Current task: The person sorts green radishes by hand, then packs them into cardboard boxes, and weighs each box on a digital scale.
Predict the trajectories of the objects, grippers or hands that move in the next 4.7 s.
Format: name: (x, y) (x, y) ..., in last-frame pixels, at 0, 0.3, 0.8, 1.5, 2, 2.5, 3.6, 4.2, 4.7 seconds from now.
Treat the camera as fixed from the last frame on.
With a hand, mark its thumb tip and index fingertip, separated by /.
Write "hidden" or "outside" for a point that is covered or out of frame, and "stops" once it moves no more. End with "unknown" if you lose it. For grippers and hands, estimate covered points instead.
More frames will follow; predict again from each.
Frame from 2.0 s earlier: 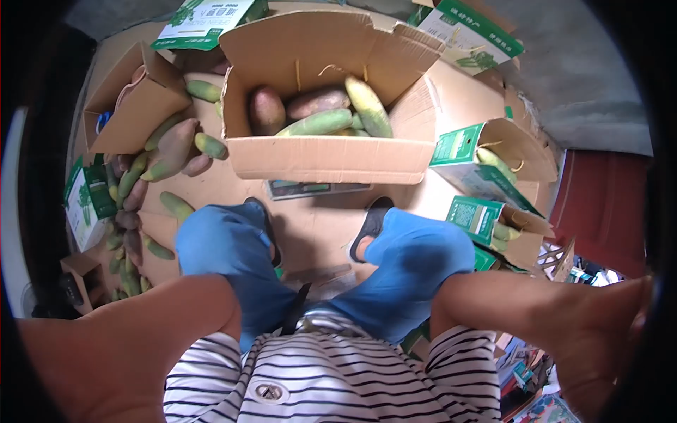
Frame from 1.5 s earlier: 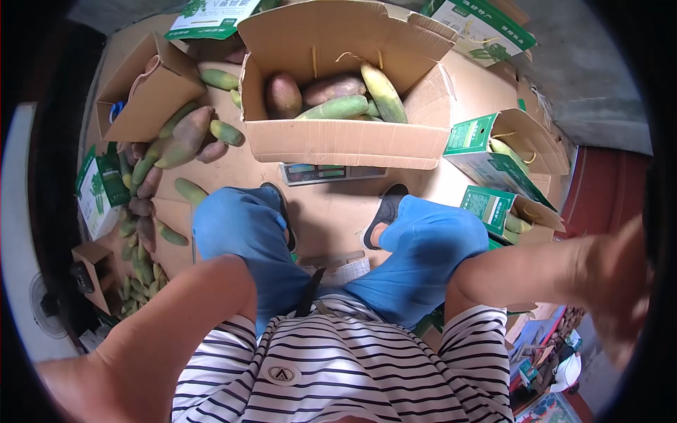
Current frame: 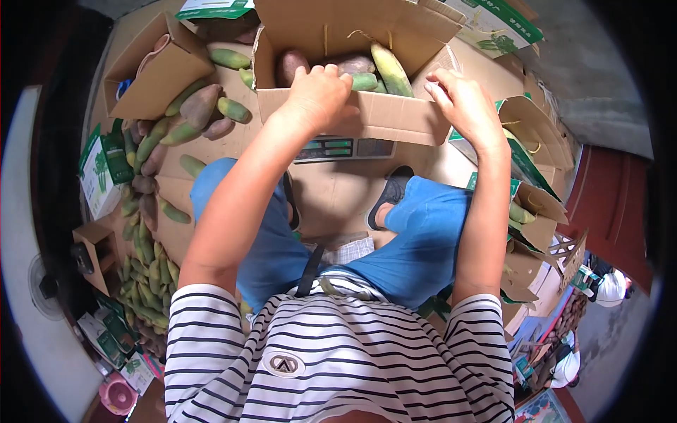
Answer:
left hand: (348, 108)/(338, 83) (359, 145)/(379, 84) (361, 116)/(370, 93) (364, 36)/(349, 20) (342, 28)/(316, 6) (341, 27)/outside outside outside outside
right hand: (432, 86)/(433, 81) (434, 86)/(435, 79) (462, 69)/(463, 63) (459, 59)/(460, 53) stops

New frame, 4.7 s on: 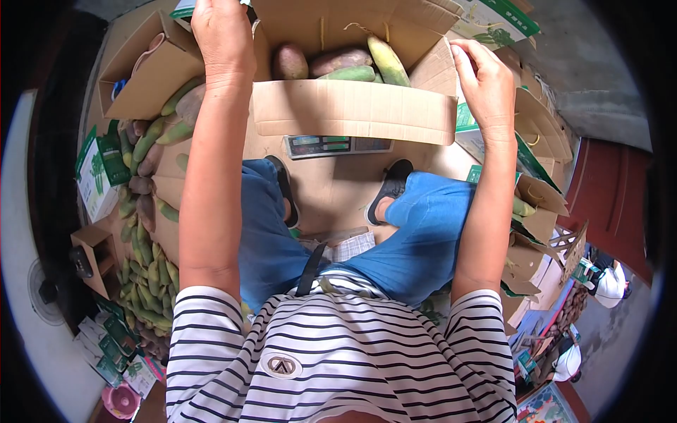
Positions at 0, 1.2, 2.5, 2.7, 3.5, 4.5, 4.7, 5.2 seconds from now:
open carton of green and purple radishes: (354, 66) (354, 58) (353, 55) (352, 56) (370, 60) (369, 54) (368, 54) (356, 49)
empty green and white carton: hidden hidden hidden hidden (602, 255) (553, 217) (565, 188) hidden
left hand: outside (378, 121)/(371, 55) (372, 103)/(373, 91) (372, 104)/(372, 92) (376, 116)/(379, 91) (372, 122)/(381, 82) stops
right hand: (456, 48)/(456, 45) (454, 50)/(455, 47) (447, 52)/(448, 50) (446, 51)/(447, 50) (454, 54)/(455, 46) (581, 266)/(570, 260) (595, 246)/(590, 239) unknown

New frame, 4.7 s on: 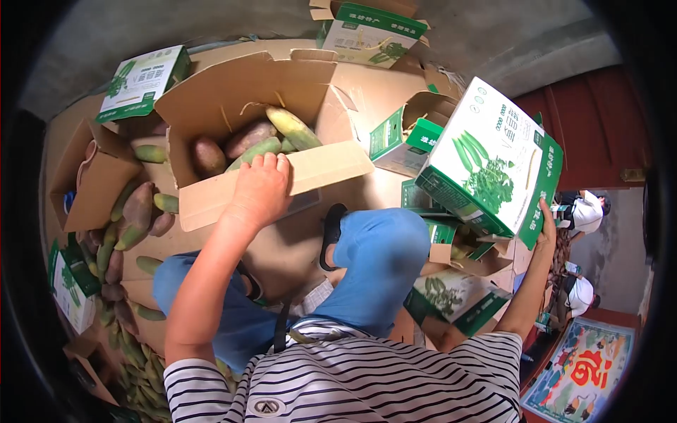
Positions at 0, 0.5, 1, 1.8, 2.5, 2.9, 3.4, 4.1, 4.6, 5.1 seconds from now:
open carton of green and purple radishes: (262, 135) (253, 133) (251, 135) (249, 133) (246, 132) (246, 132) (247, 133) (264, 135) (268, 134) (249, 141)
empty green and white carton: (492, 164) (487, 22) (316, 43) (305, 43) (255, 40) (267, 16) (247, 47) stops
empty green and white carton: hidden hidden hidden hidden hidden hidden hidden (508, 111) (410, 84) (410, 84)
left hand: (284, 196)/(280, 157) (285, 196)/(279, 156) (281, 192)/(277, 155) (281, 183)/(278, 154) (280, 182)/(278, 153) (280, 182)/(278, 153) (280, 183)/(278, 154) (282, 197)/(284, 154) (288, 203)/(286, 154) (285, 204)/(284, 155)
right hand: (542, 199)/(535, 195) (515, 47)/(518, 36) (355, 39)/(349, 29) (338, 32)/(332, 26) (287, 22)/(277, 16) outside (273, 33)/(270, 27) (535, 146)/(548, 144) (442, 159)/(440, 153) (311, 182)/(309, 151)

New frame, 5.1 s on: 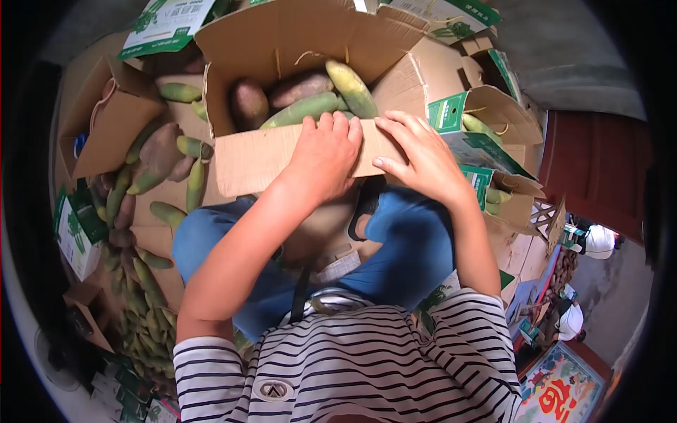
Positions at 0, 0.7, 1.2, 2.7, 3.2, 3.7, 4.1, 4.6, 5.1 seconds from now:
open carton of green and purple radishes: (312, 95) (316, 112) (341, 113) (354, 103) (355, 108) (351, 108) (348, 103) (338, 94) (325, 93)
green and white carton of radishes: (497, 196) (497, 196) (490, 193) (472, 302) (472, 302) (472, 302) (472, 302) hidden hidden
green and white carton of radishes: (481, 132) (481, 132) (481, 132) (493, 137) (488, 171) (460, 292) (436, 316) stops
empty green and white carton: hidden hidden hidden hidden hidden (603, 308) (516, 260) (483, 249) (483, 169)
right hand: (382, 160)/(385, 123) (367, 155)/(374, 125) (530, 219)/(528, 231) (521, 160)/(507, 175) (510, 213)/(508, 220) (483, 312)/(481, 320) (543, 283)/(540, 284) (481, 205)/(465, 213) (501, 158)/(500, 153)

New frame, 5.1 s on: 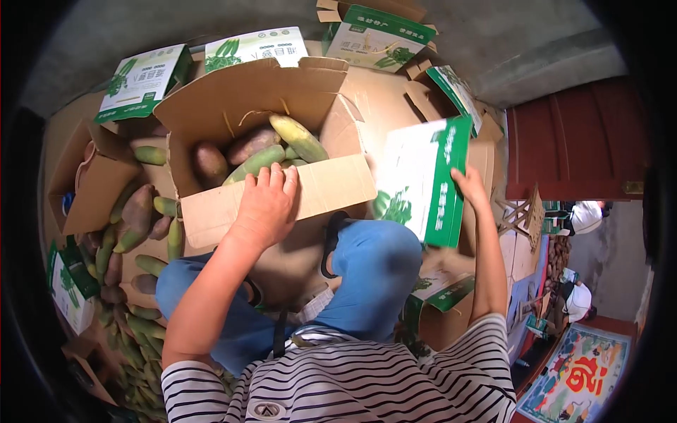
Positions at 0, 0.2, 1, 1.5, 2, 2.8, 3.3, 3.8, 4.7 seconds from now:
open carton of green and purple radishes: (264, 148) (266, 146) (253, 164) (244, 188) (242, 188) (251, 172) (259, 168) (278, 155) (263, 141)
empty green and white carton: (432, 185) (413, 90) (380, 86) stops
empty green and white carton: hidden hidden hidden hidden hidden hidden (517, 262) (440, 245) (424, 233)
left hand: (285, 215)/(290, 166) (285, 218)/(290, 166) (287, 223)/(291, 170) (292, 192)/(272, 165) (276, 183)/(259, 169) (286, 213)/(288, 177) (258, 175)/(258, 152) (271, 178)/(273, 168) (269, 179)/(270, 167)
right hand: (450, 169)/(449, 165) (426, 97)/(427, 91) (333, 140)/(331, 126) (298, 162)/(301, 148) (294, 173)/(295, 153) (285, 173)/(293, 162) (295, 135)/(301, 124) (486, 185)/(506, 182) (443, 211)/(443, 213)

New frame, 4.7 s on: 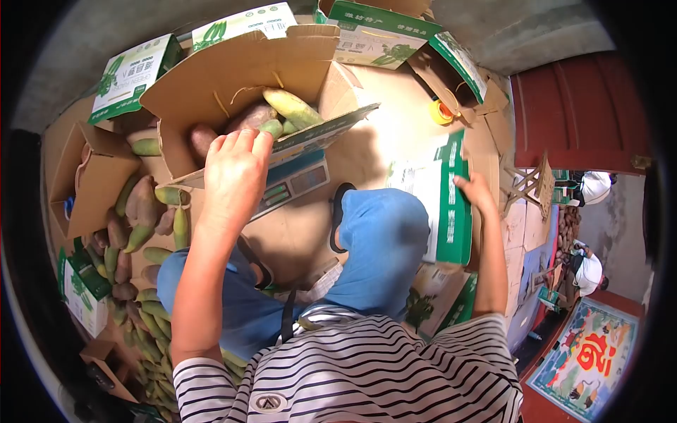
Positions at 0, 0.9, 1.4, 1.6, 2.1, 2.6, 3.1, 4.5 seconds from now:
open carton of green and purple radishes: (249, 111) (304, 117) (302, 121) (397, 147) (458, 278) (450, 307) (445, 310) hidden
empty green and white carton: (434, 201) (395, 64) (395, 64) (395, 64) (395, 64) (395, 64) (395, 64) (215, 130)
left hand: (263, 152)/(262, 139) (269, 152)/(266, 142) (285, 161)/(284, 159) (356, 201)/(358, 198) (453, 286)/(451, 284) (359, 168)/(366, 155) (278, 176)/(274, 167) (307, 176)/(306, 159)
right hand: (452, 178)/(452, 179) (281, 36)/(286, 14) (285, 61)/(280, 62) (390, 100)/(399, 97) (471, 303)/(470, 309) (485, 325)/(485, 329) (382, 172)/(383, 171) (215, 168)/(203, 163)

